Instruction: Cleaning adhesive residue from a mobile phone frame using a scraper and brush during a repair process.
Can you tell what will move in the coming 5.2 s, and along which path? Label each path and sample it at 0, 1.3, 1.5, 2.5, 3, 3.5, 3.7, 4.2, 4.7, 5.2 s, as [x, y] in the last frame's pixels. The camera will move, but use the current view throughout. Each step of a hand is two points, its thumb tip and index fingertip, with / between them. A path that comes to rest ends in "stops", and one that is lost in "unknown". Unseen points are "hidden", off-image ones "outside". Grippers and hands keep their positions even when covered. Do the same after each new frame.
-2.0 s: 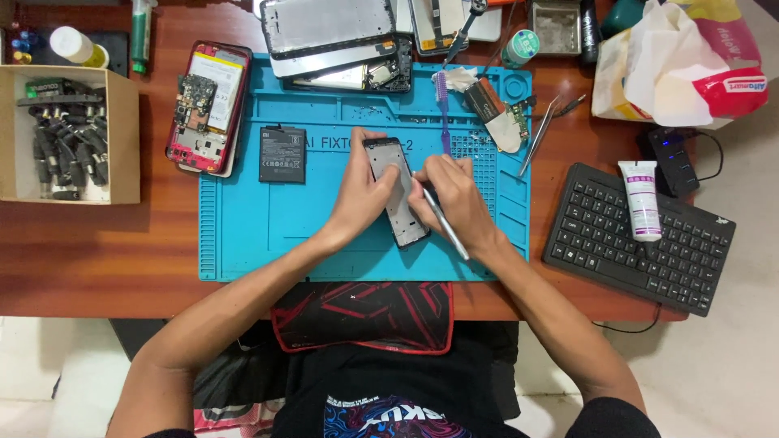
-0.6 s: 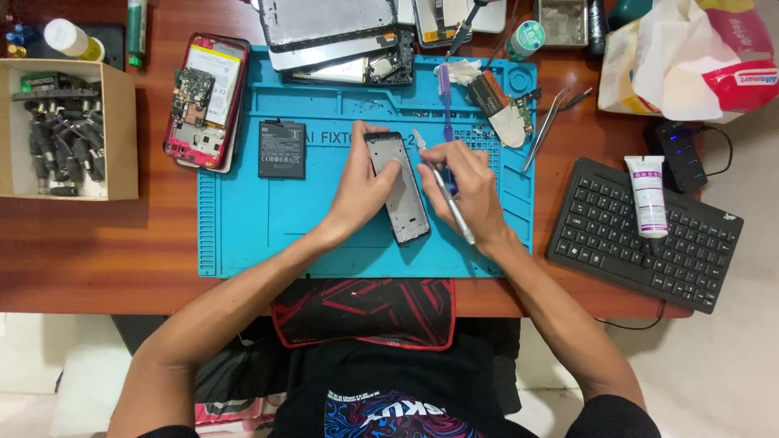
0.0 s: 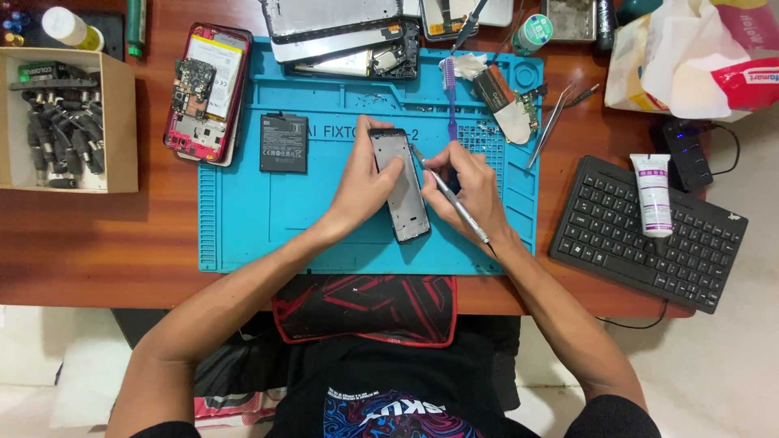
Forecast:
silver metal scraper: [454, 202] [449, 201] [457, 219] [455, 217] [461, 229] [464, 227] [459, 228] [454, 215] stops
right hand: [426, 176]/[428, 169] [421, 167]/[423, 167] [426, 184]/[432, 185] [425, 179]/[430, 181] [432, 192]/[437, 198] [434, 193]/[441, 200] [432, 193]/[439, 199] [428, 182]/[428, 184] stops

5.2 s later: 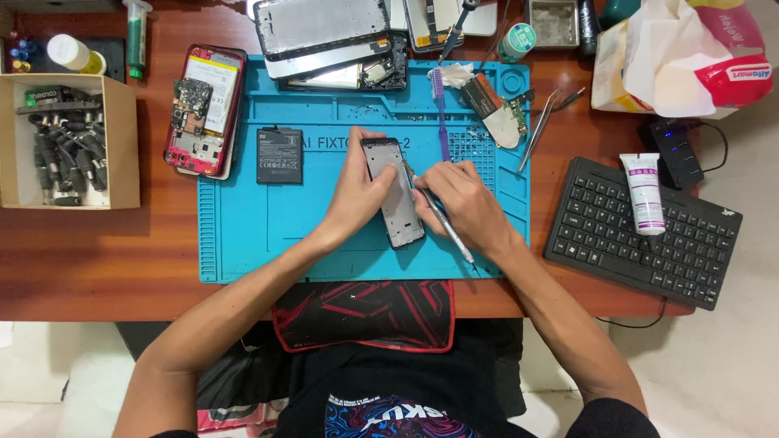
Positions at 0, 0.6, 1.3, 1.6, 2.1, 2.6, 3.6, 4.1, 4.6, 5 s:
silver metal scraper: [443, 221] [454, 240] [443, 219] [451, 228] [453, 224] [449, 224] [451, 235] [444, 217] [445, 216] [436, 208]
right hand: [418, 192]/[419, 190] [425, 209]/[433, 214] [415, 184]/[418, 185] [423, 192]/[425, 196] [423, 193]/[424, 192] [421, 193]/[421, 193] [425, 198]/[427, 204] [417, 182]/[420, 185] [417, 180]/[420, 183] [412, 175]/[411, 177]

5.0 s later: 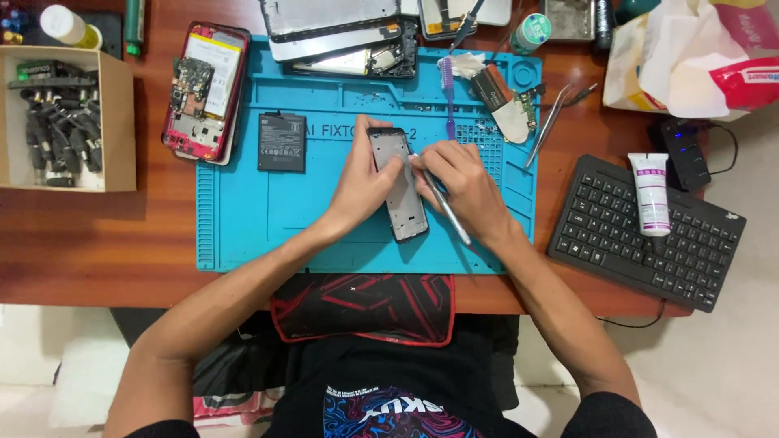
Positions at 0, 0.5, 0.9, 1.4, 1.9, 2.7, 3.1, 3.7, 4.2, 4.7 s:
gray phone frame with black rim: [398, 185] [389, 171] [388, 170] [389, 169] [389, 169] [393, 171] [396, 178] [400, 182] stops
silver metal scraper: [443, 202] [453, 231] [446, 229] [451, 233] [453, 231] [448, 219] [443, 211] [441, 204] stops
left hand: [398, 158]/[391, 132] [382, 147]/[372, 125] [386, 146]/[374, 122] [386, 147]/[375, 122] [387, 146]/[375, 122] [386, 147]/[376, 123] [388, 151]/[379, 128] [393, 154]/[388, 132] stops
right hand: [419, 168]/[418, 170] [422, 193]/[424, 192] [420, 195]/[425, 202] [424, 202]/[429, 203] [427, 194]/[428, 197] [420, 182]/[423, 184] [418, 178]/[417, 178] [414, 170]/[417, 170] stops

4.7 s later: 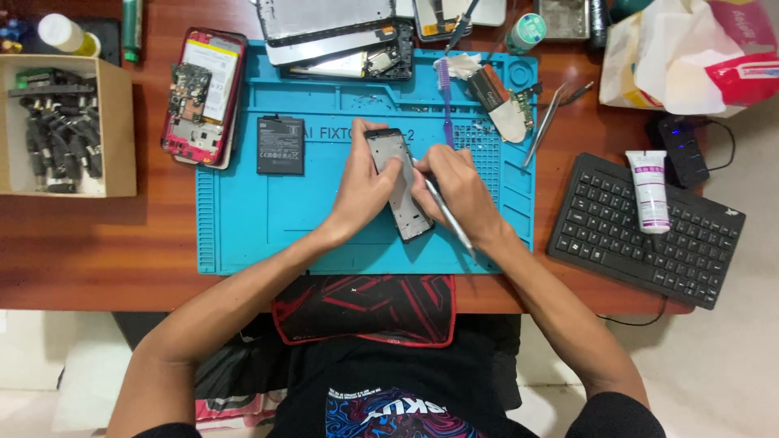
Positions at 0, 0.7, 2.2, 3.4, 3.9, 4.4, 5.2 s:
silver metal scraper: [442, 206] [448, 212] [442, 205] [452, 210] [446, 206] [448, 206] [436, 180]
left hand: [394, 159]/[387, 135] [393, 157]/[388, 136] [397, 166]/[390, 143] [399, 168]/[393, 143] [400, 167]/[395, 143] [399, 167]/[396, 142] [401, 149]/[386, 115]
right hand: [414, 171]/[420, 171] [418, 179]/[425, 178] [414, 169]/[419, 170] [422, 181]/[425, 176] [422, 173]/[422, 172] [420, 174]/[422, 171] [448, 162]/[427, 150]

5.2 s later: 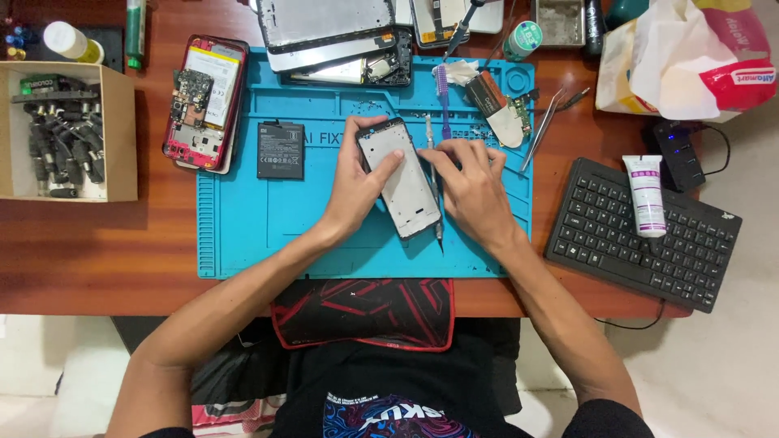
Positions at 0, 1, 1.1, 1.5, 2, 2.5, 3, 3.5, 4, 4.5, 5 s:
gray phone frame with black rim: [399, 178] [398, 177] [390, 169] [385, 163] [380, 166] [376, 166] [384, 172] [374, 163] [390, 176] [372, 161] [363, 150]
purple toothbrush: [447, 127] [447, 127] [445, 127] [438, 134] [456, 127] [450, 175] [454, 140] [440, 169] [454, 138] [447, 170] [444, 172]
left hand: [399, 154]/[384, 120] [408, 157]/[383, 123] [399, 151]/[373, 123] [396, 142]/[385, 118] [381, 146]/[391, 106] [373, 148]/[389, 112] [384, 150]/[405, 115] [365, 137]/[381, 99] [384, 150]/[404, 116] [363, 135]/[380, 98] [355, 123]/[365, 88]
right hand: [446, 166]/[425, 154] [434, 154]/[445, 138] [431, 156]/[445, 134] [448, 161]/[449, 135] [470, 151]/[461, 130] [453, 180]/[456, 177] [461, 148]/[458, 138] [450, 173]/[434, 169] [464, 144]/[443, 137] [461, 174]/[442, 175] [461, 179]/[439, 179]

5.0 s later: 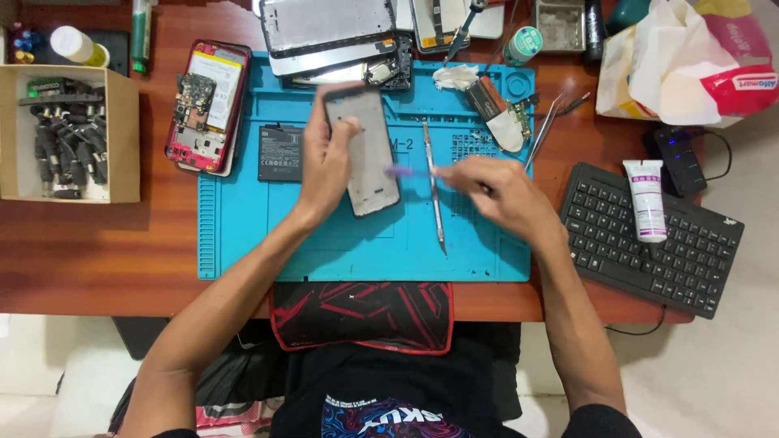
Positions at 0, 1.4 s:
gray phone frame with black rim: [362, 151] [372, 171]
purple toothbrush: [443, 174] [460, 140]
left hand: [354, 125]/[363, 90] [381, 143]/[364, 120]
right hand: [459, 181]/[437, 180] [459, 155]/[468, 128]

